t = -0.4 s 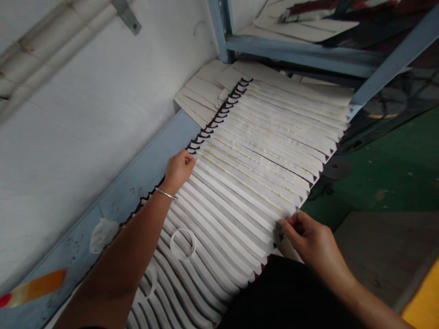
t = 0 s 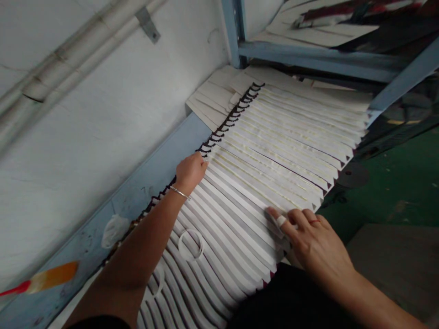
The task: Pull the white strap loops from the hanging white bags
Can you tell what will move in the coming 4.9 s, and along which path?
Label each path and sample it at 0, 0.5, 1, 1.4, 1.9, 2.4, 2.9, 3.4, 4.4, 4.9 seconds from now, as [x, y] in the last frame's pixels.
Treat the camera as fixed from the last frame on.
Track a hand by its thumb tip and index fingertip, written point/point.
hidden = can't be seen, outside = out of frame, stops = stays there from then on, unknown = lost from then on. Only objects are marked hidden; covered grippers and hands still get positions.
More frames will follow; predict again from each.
white strap strip: [191, 245] [191, 245] [195, 248] [200, 259] [254, 213] [255, 196] [253, 191] [251, 189] [251, 195] [251, 195]
left hand: [206, 162]/[202, 163] [213, 183]/[225, 179] [202, 263]/[195, 261] [184, 263]/[185, 267] [205, 192]/[200, 193] [211, 158]/[206, 160] [211, 156]/[206, 159] [211, 156]/[207, 159] [231, 199]/[242, 193] [267, 245]/[278, 233]
right hand: [293, 230]/[277, 216] [244, 206]/[234, 194] [215, 246]/[214, 245] [207, 271]/[215, 268] [301, 235]/[310, 255] [299, 228]/[299, 244] [298, 222]/[306, 235] [296, 220]/[303, 230] [310, 196]/[305, 193] [312, 245]/[311, 245]

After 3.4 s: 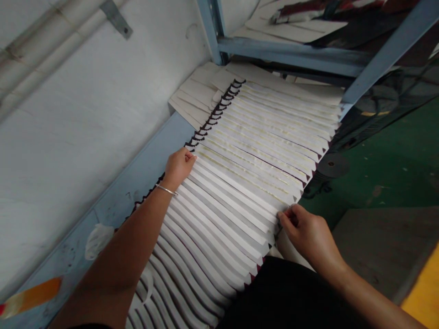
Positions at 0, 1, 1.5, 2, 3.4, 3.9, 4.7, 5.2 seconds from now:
white strap strip: [142, 286] [142, 286] [142, 286] [140, 290] [263, 238] [244, 194] [239, 178] [241, 178]
left hand: [195, 157]/[191, 160] [215, 199]/[226, 192] [251, 241]/[262, 228] [149, 273]/[143, 282] [252, 241]/[246, 241] [199, 165]/[195, 167] [196, 151]/[193, 153] [198, 152]/[192, 152]
right hand: [279, 214]/[286, 223] [287, 190]/[284, 188] [293, 237]/[292, 237] unknown

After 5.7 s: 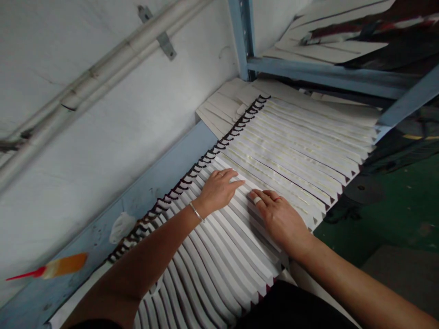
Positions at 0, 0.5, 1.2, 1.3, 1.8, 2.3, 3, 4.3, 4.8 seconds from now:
white strap strip: [151, 279] [149, 281] [232, 267] [228, 228] [260, 226] [264, 199] [263, 185] [260, 181] hidden
left hand: [235, 188]/[246, 182] [156, 266]/[143, 280] [200, 257]/[197, 259] [207, 227]/[203, 229] [233, 210]/[228, 212] [223, 171]/[215, 172] [218, 154]/[217, 155] [243, 184]/[250, 175] [156, 202]/[160, 196]
right hand: [260, 206]/[250, 194] [240, 232]/[236, 221] [260, 276]/[273, 294] [289, 264]/[295, 279] [289, 246]/[300, 268] [311, 228]/[312, 242] [306, 213]/[312, 226] [275, 200]/[264, 193] unknown

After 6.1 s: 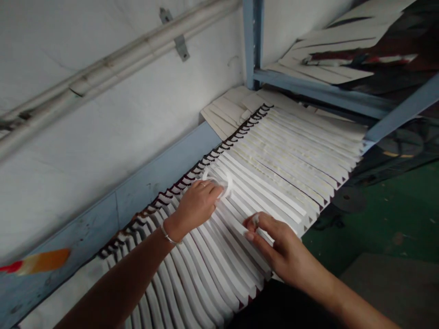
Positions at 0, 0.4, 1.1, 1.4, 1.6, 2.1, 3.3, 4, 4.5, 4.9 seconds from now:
bundle of white strap loops: [217, 182] [205, 191] [225, 193] stops
white strap strip: [235, 222] [272, 268] [322, 229] [287, 191] [277, 180] [272, 178] stops
white strap strip: hidden hidden hidden hidden hidden hidden hidden hidden [238, 215] [255, 201]
left hand: [218, 198]/[220, 197] [203, 209]/[212, 191] [271, 221]/[260, 229] [235, 164]/[228, 166] [231, 150]/[226, 151] [232, 149]/[227, 151] [239, 153]/[240, 153] [229, 166]/[232, 168] [227, 212]/[223, 219] [226, 203]/[217, 211]
right hand: [251, 234]/[252, 243] [290, 268]/[292, 285] [371, 239]/[371, 261] [333, 217]/[338, 235] [316, 208]/[313, 223] [311, 205]/[316, 218] [301, 203]/[292, 201] [261, 195]/[259, 199] [243, 214]/[243, 219] [265, 212]/[263, 219]

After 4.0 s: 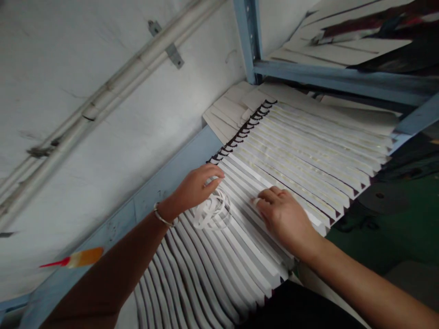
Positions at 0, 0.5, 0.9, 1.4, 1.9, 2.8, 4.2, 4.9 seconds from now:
white strap strip: hidden [224, 237] [240, 224] [278, 192] [279, 181] [277, 178] [276, 184] hidden
white strap strip: hidden hidden hidden hidden hidden hidden [242, 220] [284, 181]
left hand: [222, 179]/[226, 179] [221, 227]/[219, 232] [218, 219]/[211, 226] [232, 165]/[226, 167] [234, 151]/[231, 153] [238, 153]/[236, 153] [221, 212]/[217, 222] [239, 148]/[236, 150]
right hand: [259, 208]/[257, 211] [235, 232]/[236, 235] [258, 231]/[257, 237] [329, 229]/[324, 242] [323, 214]/[328, 227] [316, 212]/[295, 198] [271, 227]/[272, 237] [334, 211]/[333, 225]

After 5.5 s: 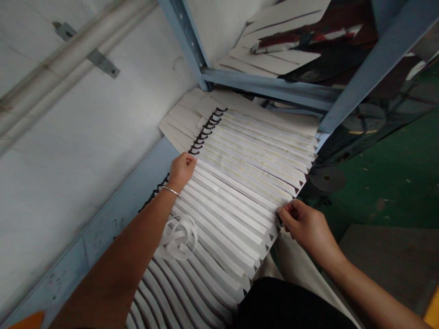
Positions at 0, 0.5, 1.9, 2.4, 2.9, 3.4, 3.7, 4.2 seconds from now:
bundle of white strap loops: [178, 238] [178, 238] [166, 238] [174, 220] stops
white strap strip: hidden hidden [209, 238] [223, 265] [251, 207] [243, 189] [246, 184] [241, 179]
left hand: [196, 160]/[193, 162] [197, 161]/[193, 161] [178, 236]/[180, 237] [143, 208]/[144, 208] [196, 197]/[191, 203] [197, 164]/[193, 167] [199, 156]/[196, 159] [200, 153]/[198, 156]
right hand: [279, 208]/[287, 218] [278, 210]/[265, 198] [227, 236]/[233, 240] [267, 248]/[273, 259] [301, 213]/[313, 228] [290, 214]/[294, 225] [287, 206]/[293, 214] [284, 202]/[291, 211]

